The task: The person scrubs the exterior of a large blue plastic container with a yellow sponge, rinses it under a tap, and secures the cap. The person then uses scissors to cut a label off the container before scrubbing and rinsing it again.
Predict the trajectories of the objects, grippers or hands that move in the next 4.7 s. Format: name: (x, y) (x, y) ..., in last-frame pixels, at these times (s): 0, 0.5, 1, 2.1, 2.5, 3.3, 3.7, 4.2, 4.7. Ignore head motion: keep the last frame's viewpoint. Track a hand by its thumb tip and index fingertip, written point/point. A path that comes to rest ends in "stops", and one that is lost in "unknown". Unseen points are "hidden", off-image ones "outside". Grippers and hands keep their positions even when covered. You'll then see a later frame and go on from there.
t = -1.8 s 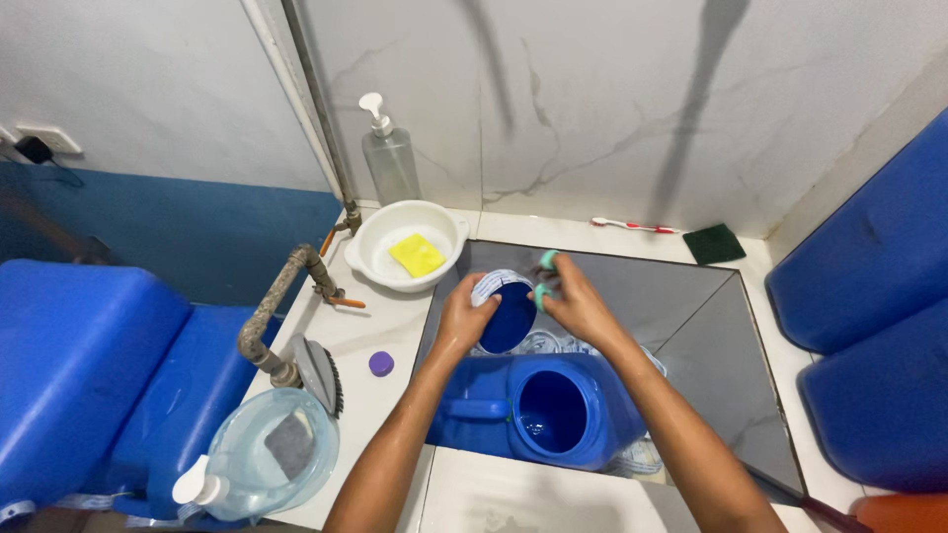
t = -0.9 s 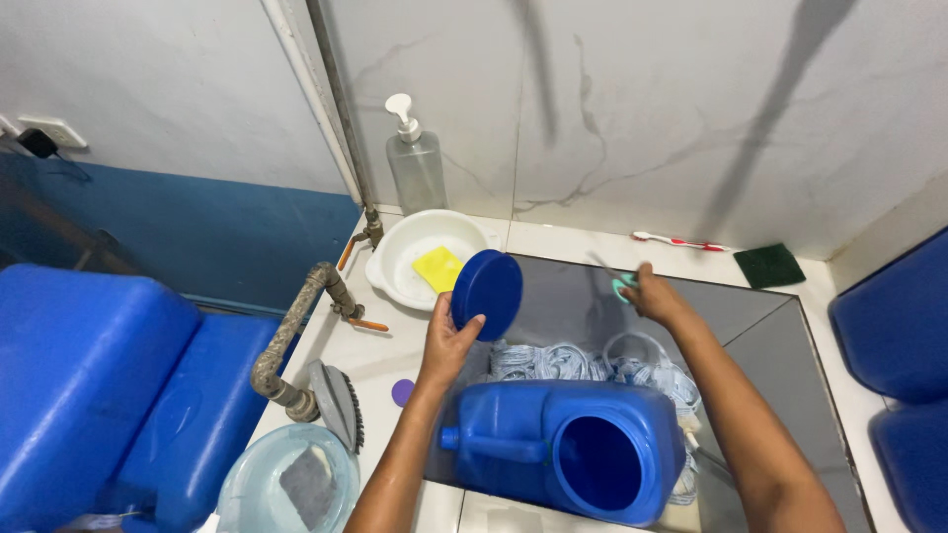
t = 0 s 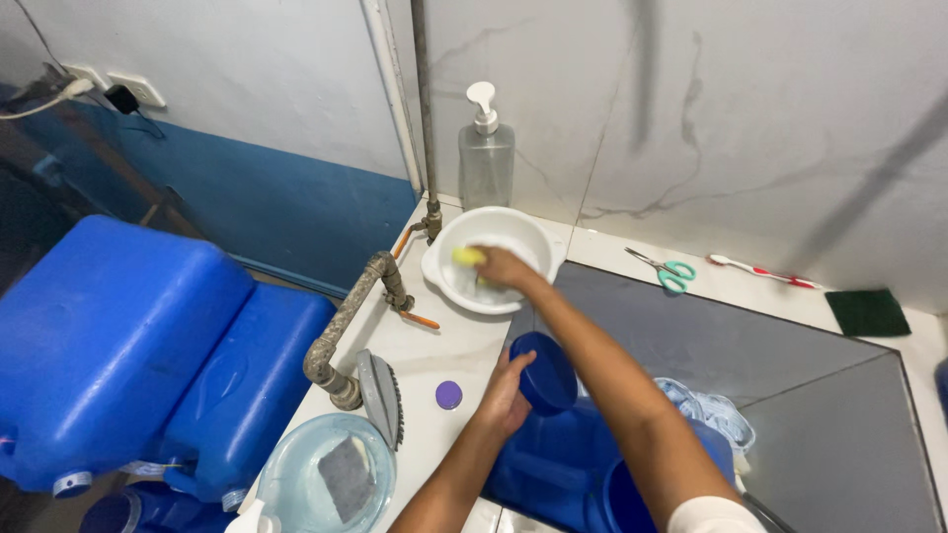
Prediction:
round blue cap: (544, 372) (604, 333) (626, 350) (447, 365) stops
yellow sponge: (471, 259) (627, 302) (571, 336) (737, 347) (761, 362) (723, 350) (731, 355) (753, 382) (744, 371)
white plastic basin: (493, 259) (493, 259) (493, 259) (680, 300) (698, 306) (665, 299) (670, 306) (691, 327) (680, 319)
orange valve lever: (403, 241) (403, 241) (403, 241) (411, 222) stops
left hand: (532, 352)/(533, 338) (564, 311)/(600, 309) (564, 328)/(584, 322) (432, 219)/(409, 217) (428, 218)/(409, 212) (430, 222)/(413, 214) (427, 224)/(414, 215) (423, 218)/(411, 207) (419, 213)/(410, 204)
right hand: (482, 267)/(474, 240) (610, 319)/(612, 301) (582, 329)/(590, 313) (674, 356)/(666, 351) (693, 367)/(681, 362) (669, 357)/(655, 350) (674, 362)/(659, 355) (688, 383)/(676, 374) (687, 379)/(668, 365)

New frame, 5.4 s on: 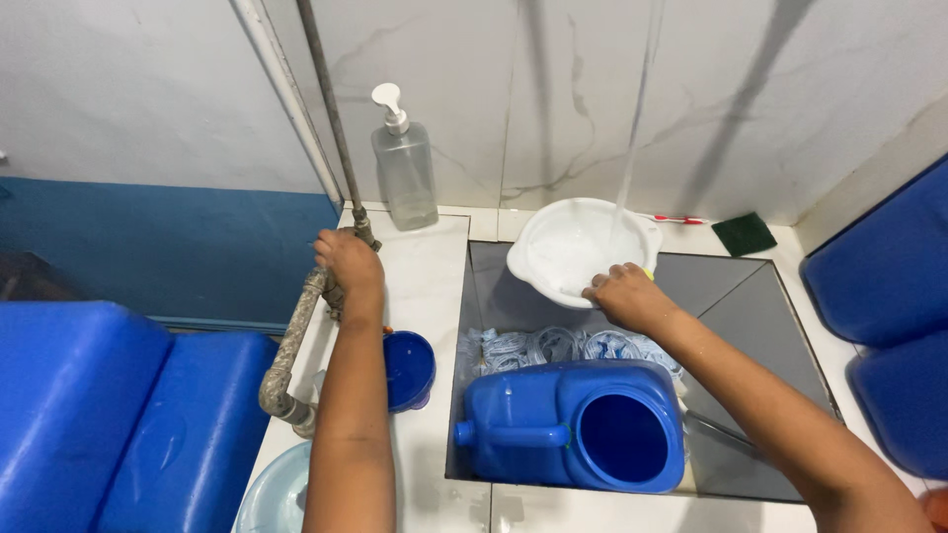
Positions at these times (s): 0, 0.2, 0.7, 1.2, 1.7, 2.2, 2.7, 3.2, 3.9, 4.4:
large blue plastic container: (573, 425) (573, 425) (573, 425) (589, 368) (596, 373) (624, 369) (582, 356) (551, 359) stops
yellow sponge: (646, 274) (616, 265) (492, 256) (412, 258) (611, 308) (659, 256) (557, 348) (530, 366) (617, 324) (621, 326)
white plastic basin: (584, 252) (550, 244) (429, 248) (413, 259) stops
left hand: (353, 242)/(337, 234) (362, 251)/(347, 257) (530, 379)/(518, 379) (571, 366)/(561, 346) (626, 364)/(600, 351) (614, 341)/(585, 330) (538, 317)/(515, 323) (480, 328)/(460, 342) (481, 332)/(458, 347) (480, 332)/(460, 350)
right hand: (604, 300)/(591, 296) (576, 293)/(563, 290) (460, 295)/(456, 290) (422, 266)/(403, 244) (612, 311)/(604, 302) (651, 247)/(651, 239) (571, 346)/(563, 331) (546, 384)/(542, 362) (598, 329)/(603, 317) (599, 330)/(604, 319)

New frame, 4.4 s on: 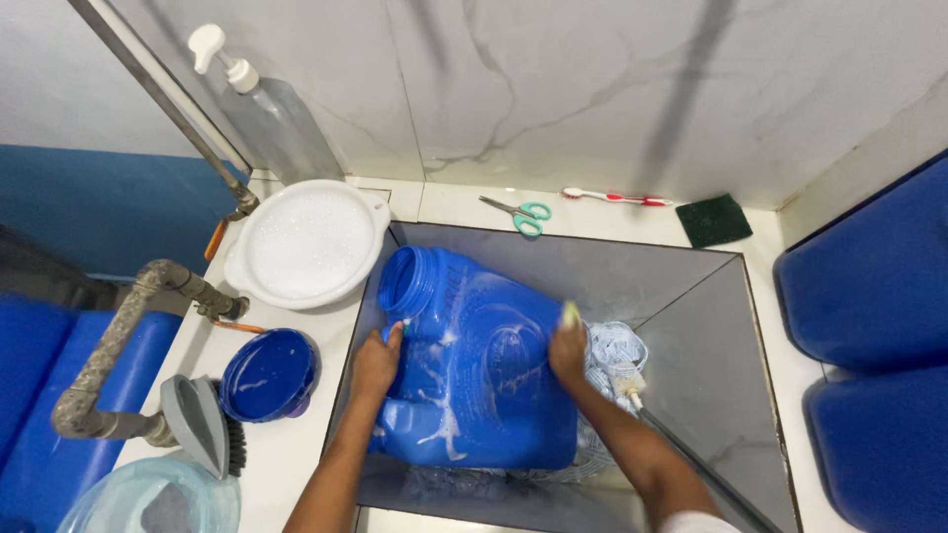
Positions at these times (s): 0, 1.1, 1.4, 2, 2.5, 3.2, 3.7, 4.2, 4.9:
large blue plastic container: (476, 360) (508, 375) (507, 395) (509, 396) (475, 373) (470, 373) (489, 373) (551, 382) (545, 397)
yellow sponge: (569, 317) (588, 298) (542, 277) (527, 294) (494, 366) (491, 274) (471, 315) (595, 314) (573, 247)
left hand: (399, 323)/(383, 340) (484, 318)/(470, 305) (494, 329)/(477, 319) (514, 367)/(501, 341) (403, 304)/(398, 305) (396, 310)/(392, 318) (460, 305)/(441, 282) (522, 320)/(502, 293) (512, 375)/(494, 358)
right hand: (542, 321)/(551, 308) (580, 315)/(586, 295) (547, 279)/(546, 281) (551, 283)/(534, 286) (491, 375)/(507, 349) (490, 301)/(495, 287) (472, 336)/(471, 319) (607, 346)/(585, 311) (578, 258)/(576, 243)

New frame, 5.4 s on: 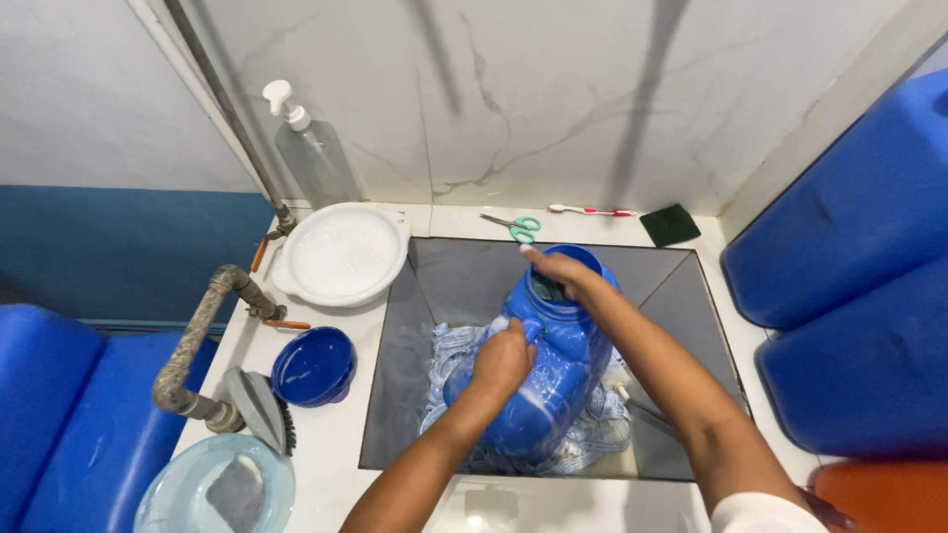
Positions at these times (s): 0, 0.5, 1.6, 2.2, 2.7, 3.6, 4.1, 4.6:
large blue plastic container: (536, 358) (522, 360) (523, 359) (518, 359) (501, 362) (514, 350) (534, 324) (533, 332)
yellow sponge: (545, 281) hidden (537, 294) (452, 274) (376, 257) stops
left hand: (533, 347)/(517, 331) (360, 249)/(348, 252) (499, 322)/(482, 313) (479, 324)/(465, 311) (472, 321)/(452, 319) (480, 307)/(463, 294) (526, 271)/(523, 251) (519, 277)/(515, 256)
right hand: (514, 270)/(537, 293) (526, 326)/(551, 321) (510, 291)/(522, 289) (474, 292)/(497, 292) (439, 221)/(437, 217) (497, 230)/(491, 242) stops

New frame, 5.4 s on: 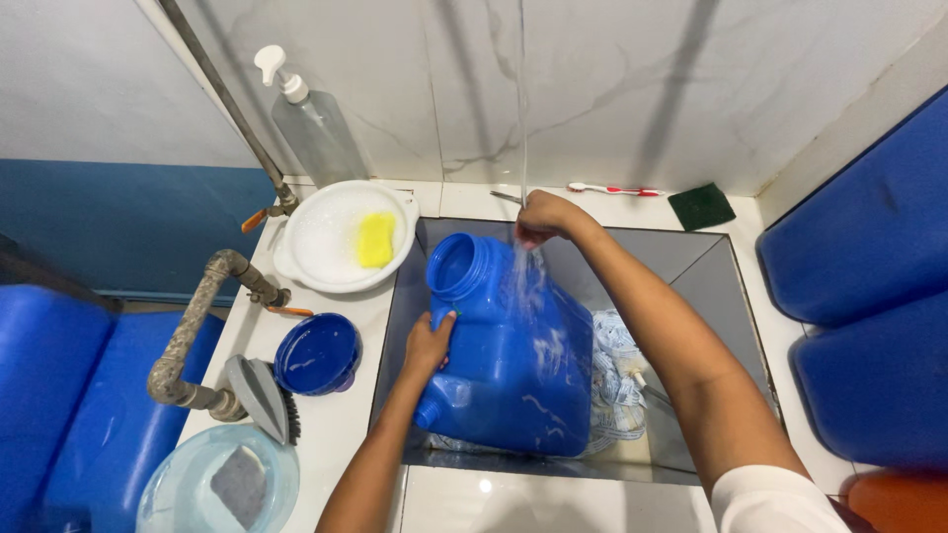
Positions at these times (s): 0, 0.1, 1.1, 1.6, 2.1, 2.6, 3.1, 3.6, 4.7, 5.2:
large blue plastic container: (507, 348) (507, 350) (527, 355) (525, 364) (431, 332) (413, 337) (410, 337) (423, 342) (415, 351) (436, 349)
mint-handled scissors: (507, 197) (507, 197) (534, 199) (554, 267) (753, 335) (760, 336) (754, 327) (698, 338) (723, 389) (660, 309)
small printed plastic seal label: hidden hidden hidden hidden (633, 322) (633, 322) (633, 322) (635, 349) (656, 363) (624, 314)
left hand: (453, 310)/(445, 325) (451, 312)/(442, 328) (477, 359)/(468, 341) (477, 357)/(471, 341) (281, 297)/(265, 281) (249, 286)/(246, 284) (243, 291)/(243, 290) (264, 285)/(257, 287) (257, 298)/(250, 293) (279, 319)/(265, 325)
right hand: (522, 224)/(517, 235) (522, 224)/(517, 236) (540, 215)/(541, 210) (550, 274)/(554, 267) (697, 331)/(693, 303) (705, 334)/(697, 301) (712, 319)/(712, 298) (679, 324)/(670, 312) (700, 391)/(712, 375) (628, 326)/(633, 310)

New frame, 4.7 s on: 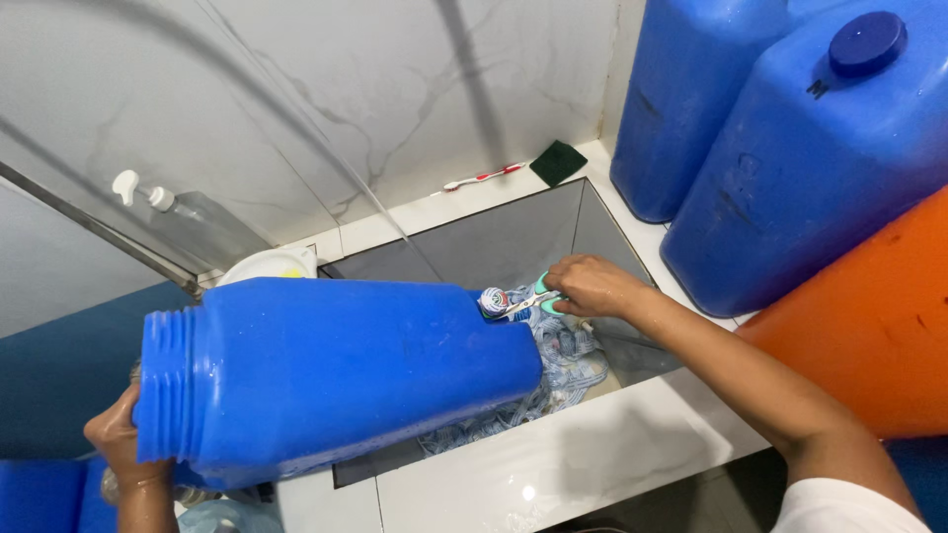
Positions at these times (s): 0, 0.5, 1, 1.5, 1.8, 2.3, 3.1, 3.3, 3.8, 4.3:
large blue plastic container: (333, 376) (342, 366) (351, 374) (331, 386) (311, 394) (323, 391) (296, 409) (311, 394) (318, 384) (304, 385)
mint-handled scissors: (533, 299) (498, 260) (491, 236) (498, 261) (477, 257) (440, 214) (448, 200) stops
red and white toothbrush: (483, 176) (483, 176) (483, 176) (483, 176) (483, 176) (483, 176) (492, 197) (488, 257) (497, 273) (483, 264)
small printed plastic seal label: (495, 302) (478, 276) hidden hidden hidden hidden hidden hidden hidden hidden
left hand: (165, 382)/(160, 381) (182, 390)/(173, 400) (200, 412)/(186, 417) (183, 445)/(163, 447) (134, 445)/(131, 468) (142, 445)/(140, 455) (130, 461)/(131, 485) (143, 440)/(142, 463) (145, 426)/(146, 448) (147, 433)/(141, 436)
right hand: (555, 311)/(559, 294) (497, 285)/(499, 270) (498, 252)/(505, 255) (511, 274)/(520, 273) (481, 269)/(492, 266) (453, 224)/(454, 217) (505, 204)/(494, 194) (526, 263)/(502, 253) (535, 290)/(512, 278) (505, 279)/(491, 268)

